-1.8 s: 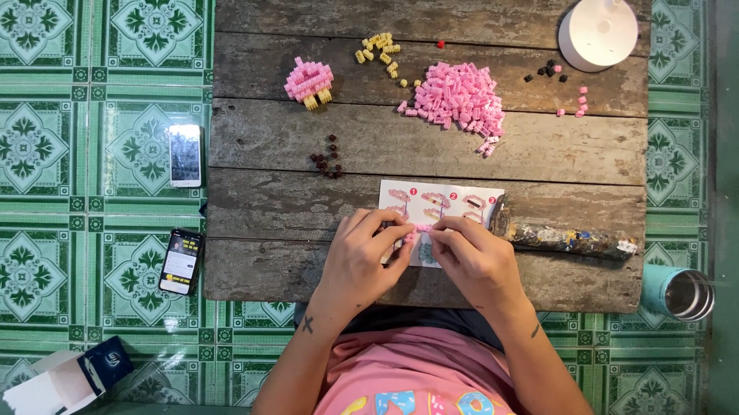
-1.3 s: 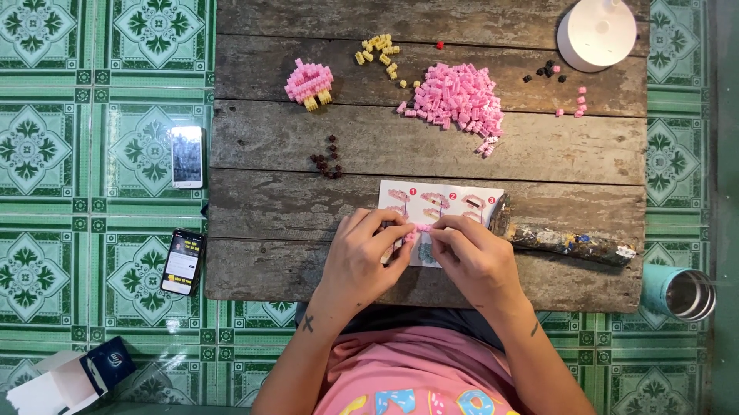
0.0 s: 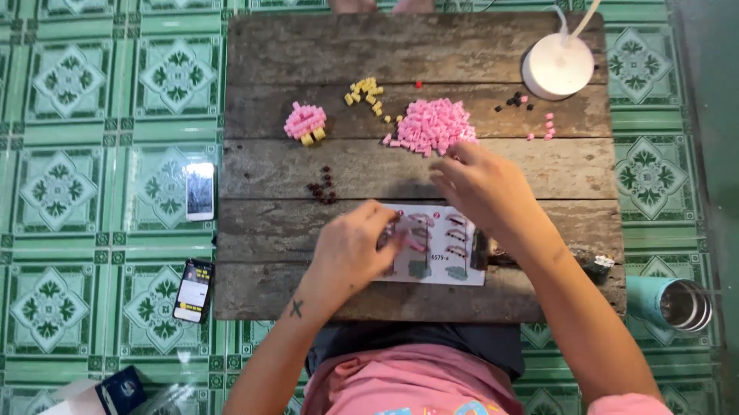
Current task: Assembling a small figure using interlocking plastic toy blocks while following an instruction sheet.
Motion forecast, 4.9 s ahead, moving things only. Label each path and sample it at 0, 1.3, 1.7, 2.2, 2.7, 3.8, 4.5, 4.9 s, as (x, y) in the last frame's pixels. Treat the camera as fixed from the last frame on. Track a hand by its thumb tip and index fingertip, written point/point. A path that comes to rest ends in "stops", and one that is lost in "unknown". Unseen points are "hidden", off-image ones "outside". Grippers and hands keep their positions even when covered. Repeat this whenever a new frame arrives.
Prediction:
small flat pink block assembly: (404, 233) (427, 271) stops
left hand: (399, 240)/(395, 220) (420, 148)/(419, 135) (431, 158)/(426, 139) (434, 162)/(427, 140) (429, 160)/(425, 139) (414, 145)/(416, 126) (424, 152)/(425, 134) (425, 154)/(426, 137)
right hand: (440, 180)/(446, 172) (430, 155)/(430, 146) (431, 149)/(424, 141) (428, 151)/(421, 146) (432, 148)/(428, 141) (425, 160)/(425, 158) (433, 142)/(426, 136) (434, 143)/(427, 137)

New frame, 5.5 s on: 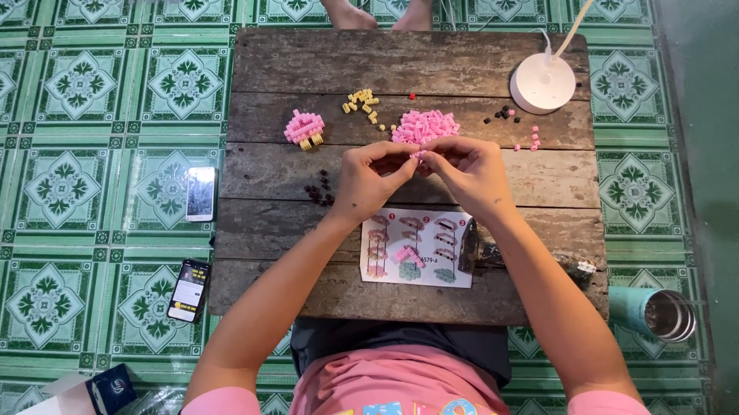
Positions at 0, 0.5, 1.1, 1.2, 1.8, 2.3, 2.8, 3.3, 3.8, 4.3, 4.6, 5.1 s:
small flat pink block assembly: (408, 255) (408, 255) (417, 255) (418, 255) (390, 251) (397, 249) (397, 253) (399, 255) (401, 258) (406, 262) (403, 261) (399, 265)
small pink brick: (418, 154) (418, 156) (415, 161) (415, 169) (420, 276) (423, 269) (411, 269) (410, 269) (410, 270) hidden hidden hidden
left hand: (419, 160)/(419, 145) (419, 162)/(420, 146) (410, 262)/(419, 250) (403, 267)/(411, 255) (386, 270)/(388, 260) (391, 272)/(395, 263) (390, 269)/(393, 263) (390, 269)/(393, 263) (390, 269)/(392, 265) (393, 276)/(395, 267) (398, 244)/(397, 241) (429, 187)/(438, 175)
right hand: (422, 153)/(420, 146) (425, 152)/(424, 145) (418, 157)/(418, 150) (418, 164)/(417, 159) (423, 278)/(423, 271) (433, 284)/(425, 270) (419, 277)/(413, 266) (420, 276)/(414, 267) (421, 275)/(414, 266) (445, 244)/(437, 242) (458, 180)/(458, 170) (439, 185)/(439, 179)

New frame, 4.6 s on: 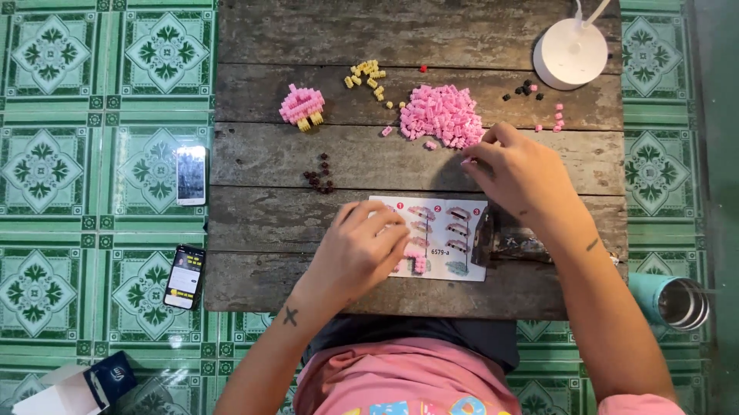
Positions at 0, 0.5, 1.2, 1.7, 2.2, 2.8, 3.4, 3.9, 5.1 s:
small pink brick: (466, 163) (451, 169) (438, 168) (437, 162) (439, 154) (441, 156) (440, 156) (440, 157) hidden
small pink brick: hidden hidden hidden (466, 120) (451, 147) (446, 154) (445, 154) (444, 156) hidden
left hand: (407, 238)/(405, 235) (442, 176)/(452, 163) (435, 171)/(440, 146) (435, 158)/(441, 150) (434, 157)/(441, 142) (437, 162)/(441, 146) (440, 165)/(440, 150) (439, 165)/(440, 151) (409, 221)/(415, 209)
right hand: (471, 166)/(472, 155) (452, 173)/(453, 168) (464, 136)/(472, 127) (463, 132)/(468, 127) (463, 152)/(458, 140) (447, 154)/(447, 158) (449, 155)/(449, 159) (448, 156)/(447, 158) (441, 238)/(441, 235)

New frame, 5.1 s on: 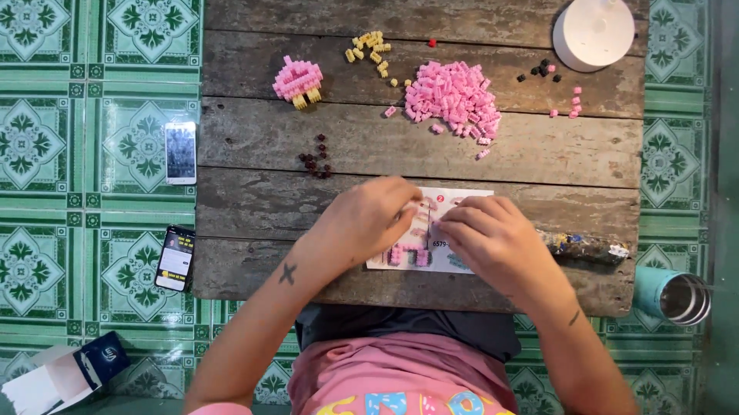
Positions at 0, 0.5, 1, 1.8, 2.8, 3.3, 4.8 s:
left hand: (412, 212)/(418, 199) (393, 269)/(407, 238) (399, 263)/(398, 247) stops
right hand: (445, 230)/(445, 228) (421, 260)/(419, 258) (408, 258)/(407, 257) (413, 255)/(414, 260) (417, 255)/(413, 262) (417, 255)/(414, 260) (421, 279)/(410, 252)

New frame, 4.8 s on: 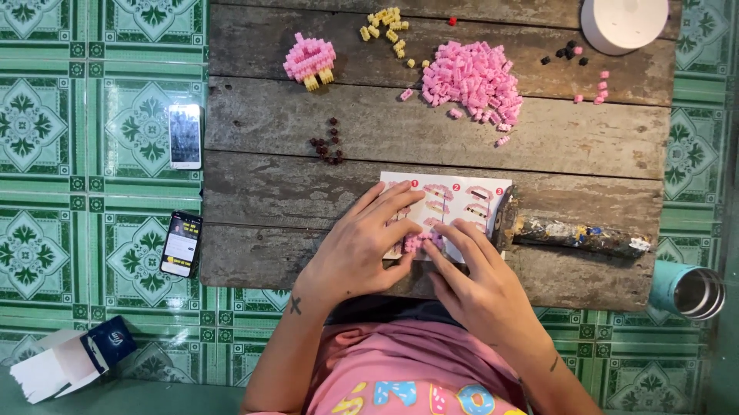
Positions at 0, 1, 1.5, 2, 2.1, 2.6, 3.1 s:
small flat pink block assembly: (423, 241) (436, 243) (417, 219) (411, 228) (412, 232) (431, 234) (430, 236)
tiny yellow brick: (425, 63) hidden hidden hidden (473, 224) (470, 235) (449, 238)
left hand: (411, 250)/(416, 235) (424, 253)/(433, 235) (419, 240)/(401, 214) (418, 236)/(411, 235) (416, 238)/(406, 238) (432, 237)/(440, 216) (433, 242)/(429, 221)
right hand: (435, 270)/(424, 242) (449, 63)/(414, 58) (419, 82)/(424, 85) (478, 205)/(475, 198) (474, 223)/(467, 222) (460, 234)/(473, 237) (457, 241)/(455, 236)

